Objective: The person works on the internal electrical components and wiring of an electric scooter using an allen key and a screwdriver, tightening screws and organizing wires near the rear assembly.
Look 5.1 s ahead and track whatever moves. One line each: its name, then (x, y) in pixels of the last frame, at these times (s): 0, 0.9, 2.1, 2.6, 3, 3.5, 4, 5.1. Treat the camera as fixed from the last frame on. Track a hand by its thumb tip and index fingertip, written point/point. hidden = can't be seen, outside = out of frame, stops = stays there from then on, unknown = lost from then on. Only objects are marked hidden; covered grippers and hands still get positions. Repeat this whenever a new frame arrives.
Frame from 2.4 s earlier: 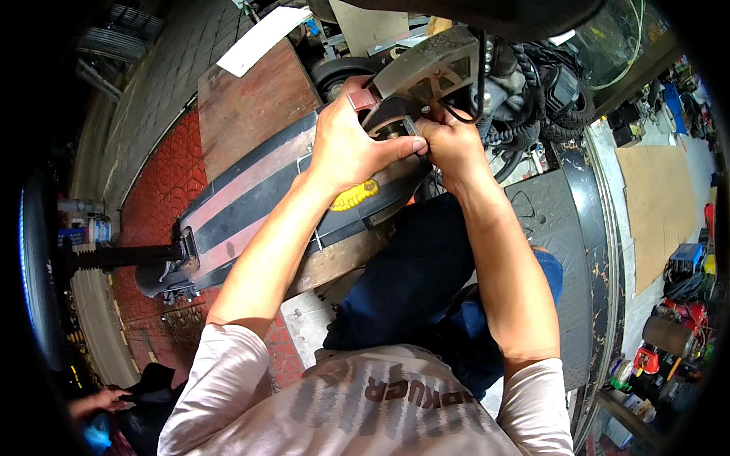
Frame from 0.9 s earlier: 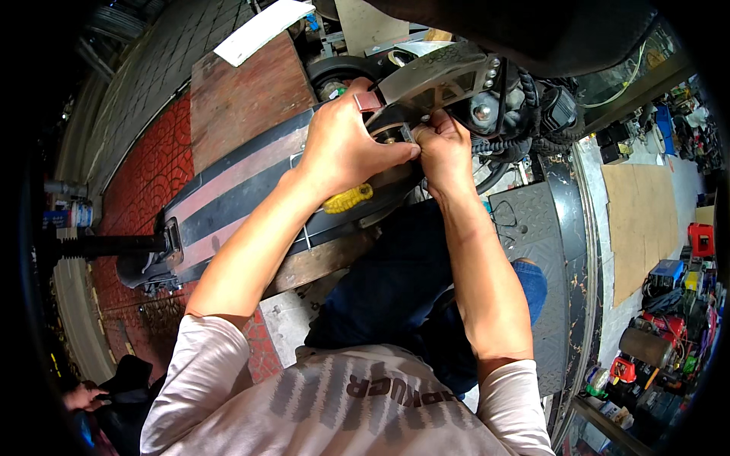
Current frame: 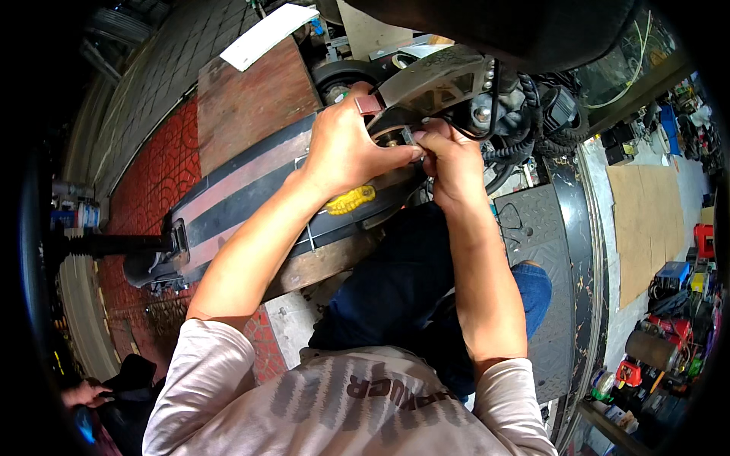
small grey metal bar tool: (408, 137) (409, 137) (407, 137) (407, 134) (409, 136) (404, 133) (400, 134) (383, 122)
left hand: (409, 152)/(388, 110) (413, 149)/(382, 106) (414, 149)/(380, 94) (420, 150)/(381, 94) (415, 151)/(381, 99) (409, 147)/(358, 69) (410, 145)/(381, 72) (408, 142)/(380, 68)
right hand: (421, 135)/(416, 131) (421, 131)/(417, 123) (421, 134)/(415, 130) (422, 133)/(416, 128) (422, 137)/(416, 131) (420, 136)/(409, 128) (415, 135)/(400, 127) (397, 122)/(390, 122)

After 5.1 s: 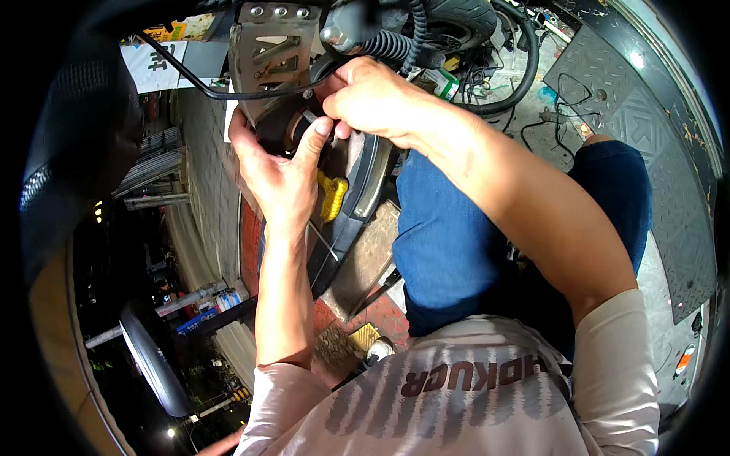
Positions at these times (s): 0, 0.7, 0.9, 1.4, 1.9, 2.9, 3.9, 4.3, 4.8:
left hand: (328, 122)/(254, 96) (330, 124)/(252, 97) (316, 129)/(252, 99) (239, 105)/(265, 92) (241, 109)/(266, 93) (246, 112)/(267, 96) stops
right hand: (323, 106)/(318, 111) (324, 106)/(322, 111) (330, 121)/(317, 115) (326, 138)/(311, 102) (324, 135)/(309, 106) (326, 135)/(314, 104) (319, 133)/(311, 104) (325, 132)/(316, 106) (317, 133)/(314, 104)

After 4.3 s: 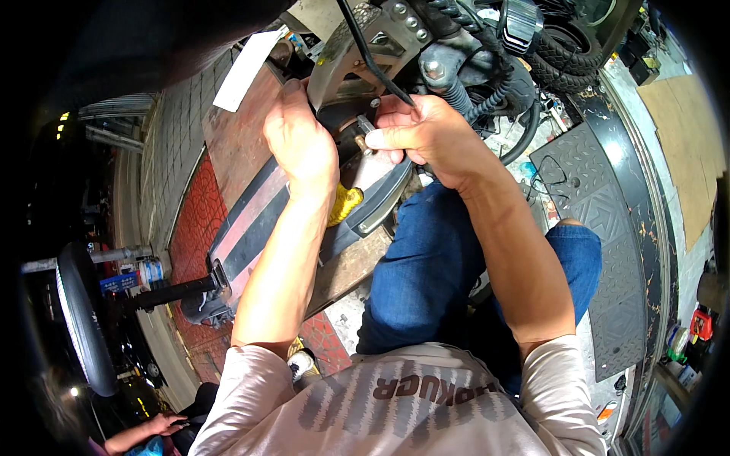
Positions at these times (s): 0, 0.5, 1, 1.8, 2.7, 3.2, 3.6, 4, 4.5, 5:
small grey metal bar tool: (365, 124) (363, 124) (365, 122) (363, 124) (364, 125) (361, 121) (356, 122) (351, 117) (349, 112) (362, 120)
left hand: (295, 88)/(318, 81) (290, 87)/(321, 82) (290, 87)/(321, 82) (290, 89)/(314, 83) (291, 84)/(321, 81) (295, 79)/(324, 71) (278, 76)/(318, 63) (280, 55)/(342, 60) (304, 29)/(354, 50) (300, 34)/(347, 46)
right hand: (370, 143)/(364, 113) (366, 140)/(364, 111) (368, 139)/(366, 104) (365, 141)/(361, 111) (364, 142)/(362, 120) (359, 134)/(354, 111) (357, 133)/(355, 108) (354, 133)/(359, 106) (350, 126)/(360, 117) (369, 127)/(379, 125)

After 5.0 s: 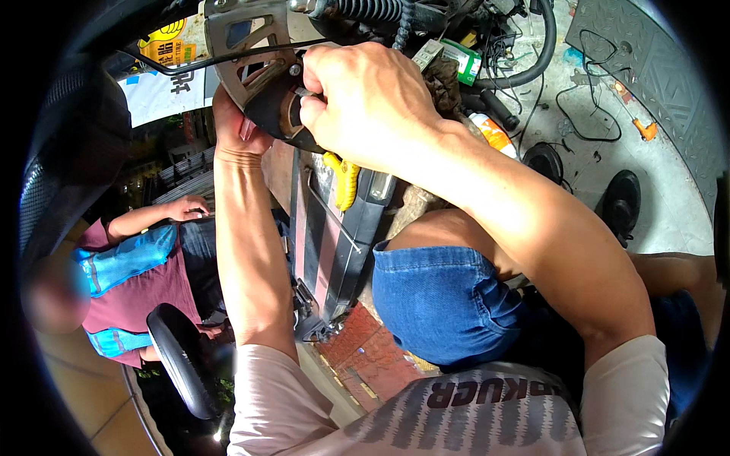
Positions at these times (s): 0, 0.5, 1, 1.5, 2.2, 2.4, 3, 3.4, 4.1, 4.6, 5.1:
small grey metal bar tool: (306, 93) (335, 123) (383, 172) (379, 162) (339, 119) (311, 99) (311, 96) (323, 91) (346, 88) (327, 114) (317, 121)
left hand: (227, 68)/(270, 46) (228, 74)/(276, 57) (224, 67)/(302, 57) (222, 64)/(302, 55) (234, 67)/(302, 46) (237, 82)/(280, 47) (282, 108)/(292, 55) (287, 106)/(300, 55) (276, 94)/(303, 56) (239, 119)/(261, 85) (234, 128)/(251, 98)
right hand: (316, 95)/(329, 87) (359, 130)/(369, 123) (405, 184)/(420, 174) (397, 170)/(412, 163) (362, 128)/(368, 119) (334, 101)/(341, 98) (326, 106)/(340, 96) (332, 100)/(347, 87) (338, 74)/(333, 69) (326, 84)/(322, 87) (322, 86)/(316, 93)

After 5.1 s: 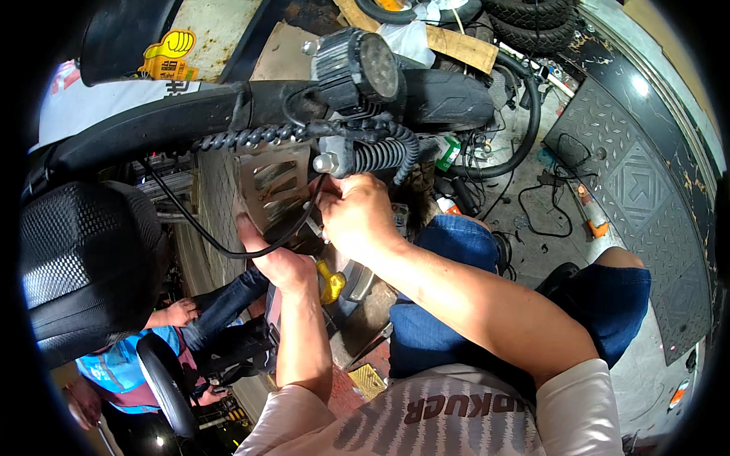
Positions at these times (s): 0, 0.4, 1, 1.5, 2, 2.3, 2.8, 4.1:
small grey metal bar tool: (314, 227) (322, 230) (330, 218) (338, 206) (349, 199) (354, 196) (345, 203) (352, 194)
left hand: (243, 218)/(257, 186) (333, 240)/(268, 205) (337, 226)/(284, 211) (346, 220)/(294, 194) (350, 219)/(286, 192) (349, 216)/(289, 192) (343, 223)/(297, 194) (333, 213)/(293, 189)
right hand: (321, 197)/(315, 199) (335, 201)/(321, 197) (340, 192)/(324, 188) (334, 182)/(336, 173) (345, 173)/(341, 171) (351, 176)/(345, 166) (343, 186)/(338, 184) (344, 180)/(339, 174)

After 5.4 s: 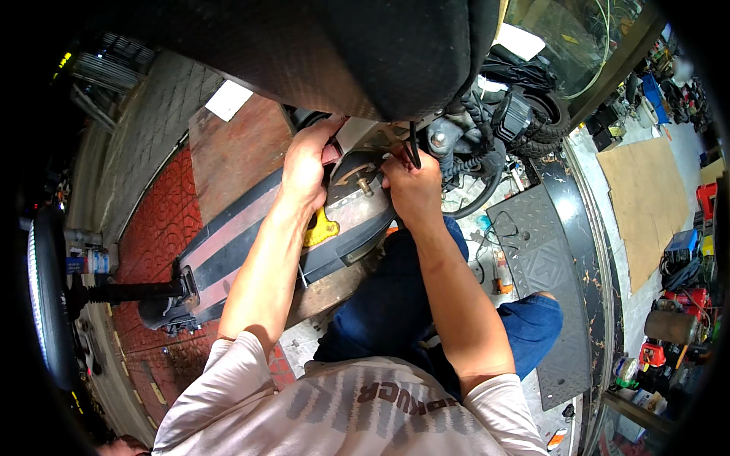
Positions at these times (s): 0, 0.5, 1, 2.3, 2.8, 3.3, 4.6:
left hand: (331, 119)/(354, 123) (320, 124)/(343, 116) (371, 175)/(355, 141) (371, 173)/(360, 144) (366, 167)/(358, 143) (361, 170)/(354, 148) (334, 182)/(330, 138)
right hand: (387, 160)/(383, 159) (384, 164)/(381, 157) (384, 159)/(378, 155) (383, 162)/(377, 157) (373, 162)/(367, 153) (376, 163)/(373, 156) (384, 174)/(386, 167)

